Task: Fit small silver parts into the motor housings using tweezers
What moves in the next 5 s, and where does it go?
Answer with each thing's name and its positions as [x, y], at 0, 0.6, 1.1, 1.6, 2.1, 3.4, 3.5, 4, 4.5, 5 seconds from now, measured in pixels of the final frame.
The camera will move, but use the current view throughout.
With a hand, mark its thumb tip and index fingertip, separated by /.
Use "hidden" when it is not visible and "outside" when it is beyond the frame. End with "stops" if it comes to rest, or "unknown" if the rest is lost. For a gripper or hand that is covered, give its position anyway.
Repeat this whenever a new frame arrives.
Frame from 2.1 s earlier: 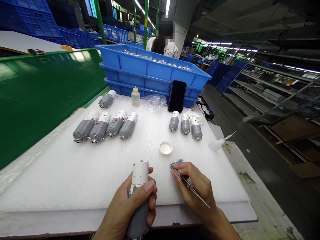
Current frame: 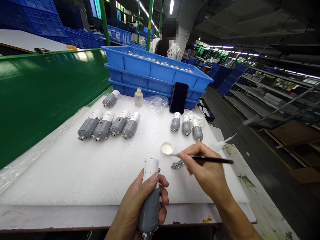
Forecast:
metal tweezers: [202, 159] [180, 147] [215, 198] [200, 201] [196, 201] [204, 195] [204, 195] [201, 192] [205, 194] [200, 202]
grey and white motor housing: [150, 197] [149, 194] [150, 193] [151, 189] [151, 188] [143, 181] [143, 182] [143, 181] [142, 180] [149, 204]
tiny silver part: [170, 155] [165, 149] [163, 168] [158, 169] [157, 170] [155, 174] [155, 174] [154, 174] hidden hidden
left hand: [160, 170]/[165, 177] [153, 172]/[157, 169] [159, 172]/[158, 178] [163, 171]/[158, 174] [162, 171]/[157, 173] [150, 174]/[144, 174] [151, 174]/[144, 174] [150, 173]/[145, 176] [151, 170]/[148, 179] [150, 174]/[152, 233]
right hand: [177, 155]/[184, 164] [168, 147]/[174, 152] [180, 172]/[189, 185] [175, 176]/[179, 190] [171, 176]/[175, 192] [171, 175]/[177, 192] [171, 174]/[176, 191] [169, 174]/[175, 188] [175, 175]/[181, 187] [171, 191]/[180, 193]

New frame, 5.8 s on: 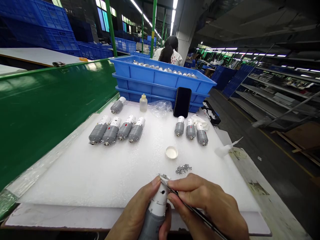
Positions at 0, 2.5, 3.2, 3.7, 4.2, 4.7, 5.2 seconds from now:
metal tweezers: [196, 212] [272, 189] [242, 161] [255, 153] [234, 137] [230, 134] [230, 134]
grey and white motor housing: [156, 210] [171, 123] stops
grey and white motor housing with gold fitting: [118, 105] hidden [156, 167] [163, 150] hidden hidden hidden
translucent glue bottle with long nozzle: [223, 151] [223, 151] [231, 151] [240, 143] [225, 134] [221, 130] [222, 130]
right hand: [171, 199]/[174, 210] [249, 161]/[245, 162] [226, 148]/[226, 151] [239, 139]/[231, 141] [221, 133]/[220, 135] [217, 130]/[217, 130] [218, 130]/[217, 129]

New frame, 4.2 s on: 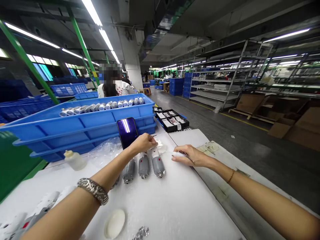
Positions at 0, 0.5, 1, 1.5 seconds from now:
metal tweezers: [186, 156] [184, 152] [185, 150] [195, 153]
translucent glue bottle with long nozzle: [179, 155] [177, 149] [178, 148] [186, 150]
right hand: [172, 159]/[175, 159] [171, 154]/[173, 152] [173, 153]/[174, 150] [180, 154]/[181, 152]

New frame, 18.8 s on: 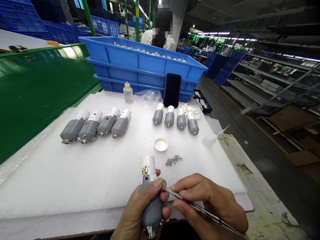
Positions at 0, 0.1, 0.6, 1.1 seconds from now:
metal tweezers: [202, 211] [202, 211] [201, 177] [175, 139]
grey and white motor housing with gold fitting: [150, 195] [150, 195] [145, 194] [141, 197]
tiny silver part: [163, 187] [163, 186] [165, 178] [156, 146]
left hand: [164, 181]/[158, 176] [165, 180]/[159, 175] [150, 173]/[155, 172] [143, 177]/[152, 182]
right hand: [176, 200]/[179, 205] [176, 200]/[178, 204] [182, 174]/[186, 183] [159, 142]/[166, 146]

